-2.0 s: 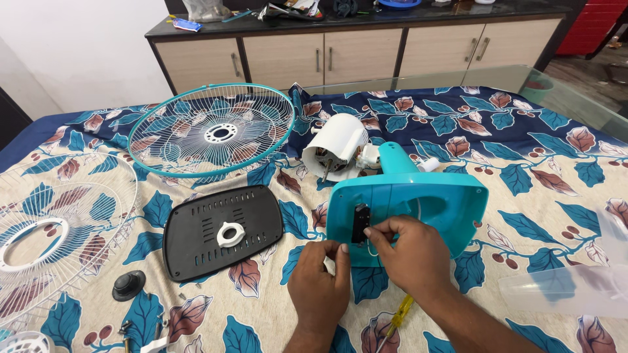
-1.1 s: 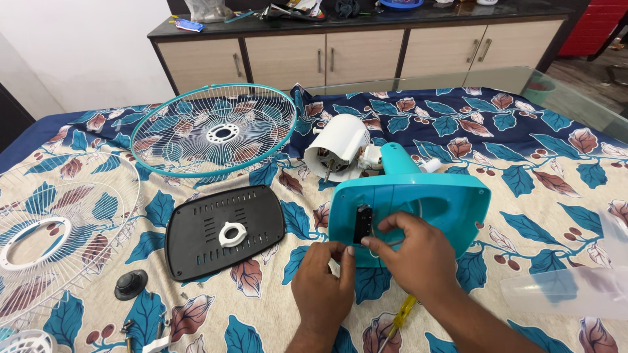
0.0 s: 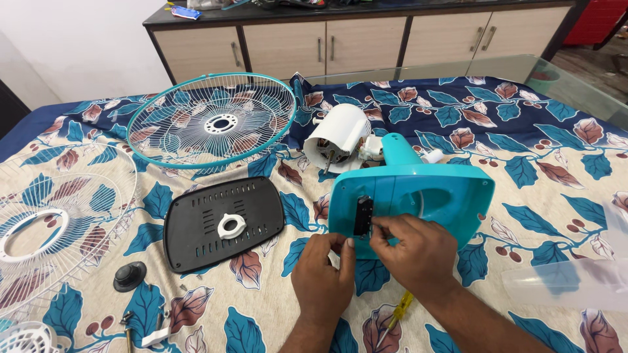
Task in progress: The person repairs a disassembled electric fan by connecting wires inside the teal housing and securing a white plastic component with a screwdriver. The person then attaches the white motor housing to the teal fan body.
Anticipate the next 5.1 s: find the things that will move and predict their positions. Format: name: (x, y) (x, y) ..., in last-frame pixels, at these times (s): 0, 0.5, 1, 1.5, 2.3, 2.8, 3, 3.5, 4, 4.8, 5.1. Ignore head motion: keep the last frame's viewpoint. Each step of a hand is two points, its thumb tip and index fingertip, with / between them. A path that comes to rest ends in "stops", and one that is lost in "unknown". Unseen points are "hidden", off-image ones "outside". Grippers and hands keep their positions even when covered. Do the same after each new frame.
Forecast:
right hand: (376, 226)/(378, 220) (374, 227)/(383, 214) (373, 228)/(391, 212) (368, 225)/(378, 210) (366, 234)/(382, 218) (374, 230)/(380, 228) (372, 228)/(378, 226) (372, 229)/(376, 223) (371, 223)/(376, 213) (369, 223)/(376, 215) (368, 223)/(376, 220)

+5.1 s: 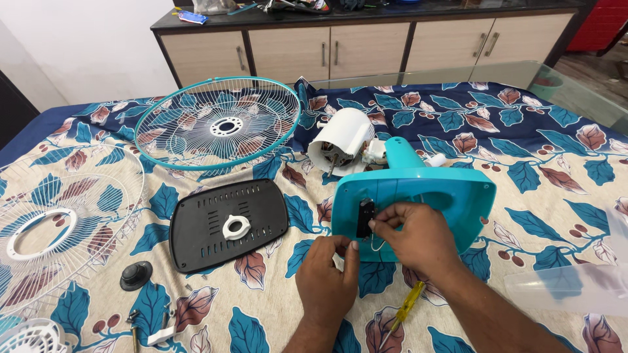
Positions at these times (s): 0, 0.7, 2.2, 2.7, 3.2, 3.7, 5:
white cable with thin colored wires: (377, 243) (389, 237) (409, 232) (406, 230) (406, 231) (407, 230) (411, 231)
left hand: (354, 244)/(348, 247) (367, 244)/(361, 241) (374, 228)/(366, 237) (371, 225)/(370, 244) (372, 224)/(373, 242) (373, 223)/(370, 236) (377, 226)/(373, 233)
right hand: (371, 225)/(379, 222) (384, 254)/(390, 230) (384, 261)/(383, 227) (383, 261)/(378, 223) stops

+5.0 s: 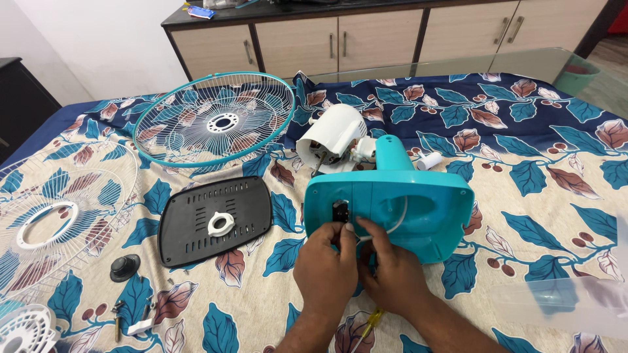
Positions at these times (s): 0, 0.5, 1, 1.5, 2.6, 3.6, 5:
round white slotted motor cover: (20, 334) (20, 334) (20, 334) (20, 334) (20, 334) (20, 334) (92, 323)
white cable with thin colored wires: (385, 232) (387, 233) (387, 232) (387, 232) (388, 232) (368, 237) (368, 237)
left hand: (349, 227)/(347, 233) (352, 228)/(343, 233) (350, 236)/(329, 217) (345, 229)/(335, 215) (350, 226)/(337, 216) (239, 280)/(239, 281) outside
right hand: (357, 265)/(359, 221) (362, 265)/(357, 221) (362, 264)/(359, 221) (363, 266)/(357, 221) (362, 272)/(358, 222) (328, 319)/(326, 299) outside/(157, 318)

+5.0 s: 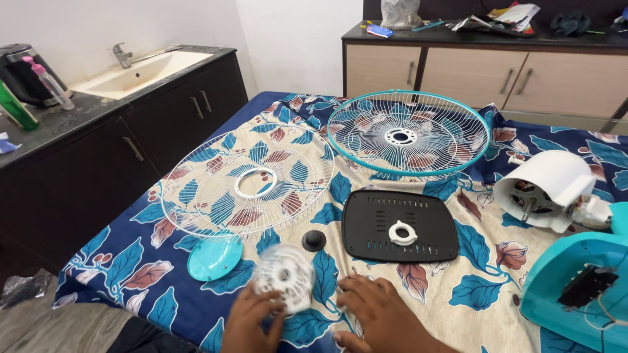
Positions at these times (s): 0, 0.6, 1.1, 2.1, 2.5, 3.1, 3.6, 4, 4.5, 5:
round white slotted motor cover: (284, 277) (286, 280) (276, 274) (309, 276) stops
left hand: (282, 313)/(280, 307) (254, 294)/(254, 285) (271, 279)/(263, 273) (471, 322)/(472, 295) (480, 323)/(478, 303) (488, 322)/(484, 307) (488, 324)/(486, 307) (504, 336)/(501, 313) outside outside
right hand: (337, 336)/(340, 301) (365, 312)/(357, 288) outside/(411, 316) outside outside outside outside outside outside outside

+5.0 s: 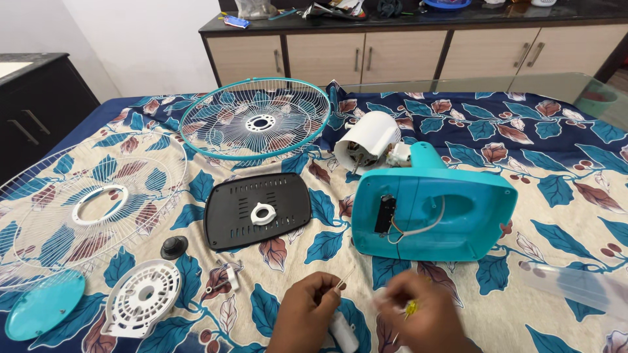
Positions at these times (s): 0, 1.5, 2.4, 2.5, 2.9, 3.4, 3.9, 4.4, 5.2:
white cylindrical capacitor: (343, 333) hidden hidden hidden (364, 315) (364, 313) (365, 315) stops
left hand: (336, 293)/(341, 291) (377, 268)/(380, 266) (383, 268)/(379, 267) stops
right hand: (378, 307)/(389, 293) (385, 271)/(389, 261) (385, 272)/(387, 263) (386, 274)/(388, 260) (398, 267)/(388, 251) (395, 266)/(386, 258) (389, 267)/(394, 258) (391, 269)/(387, 260) (391, 263)/(393, 261)

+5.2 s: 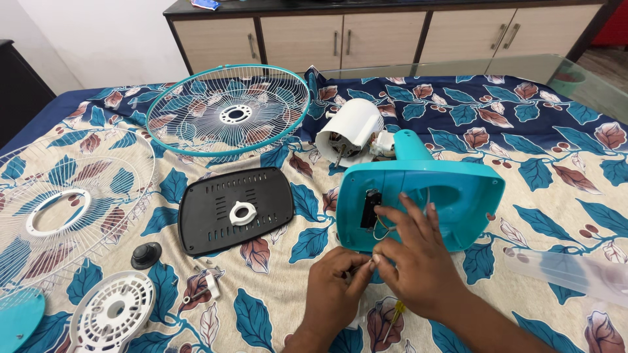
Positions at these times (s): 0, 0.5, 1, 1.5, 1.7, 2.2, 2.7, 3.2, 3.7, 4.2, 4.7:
right hand: (379, 259)/(381, 257) (379, 266)/(383, 261) (379, 260)/(381, 257) (381, 270)/(379, 259) (379, 265)/(382, 257) (380, 261)/(384, 262) (378, 271)/(378, 258) (379, 264)/(381, 266) (382, 272)/(375, 261) (375, 264)/(377, 263) (377, 268)/(374, 259)

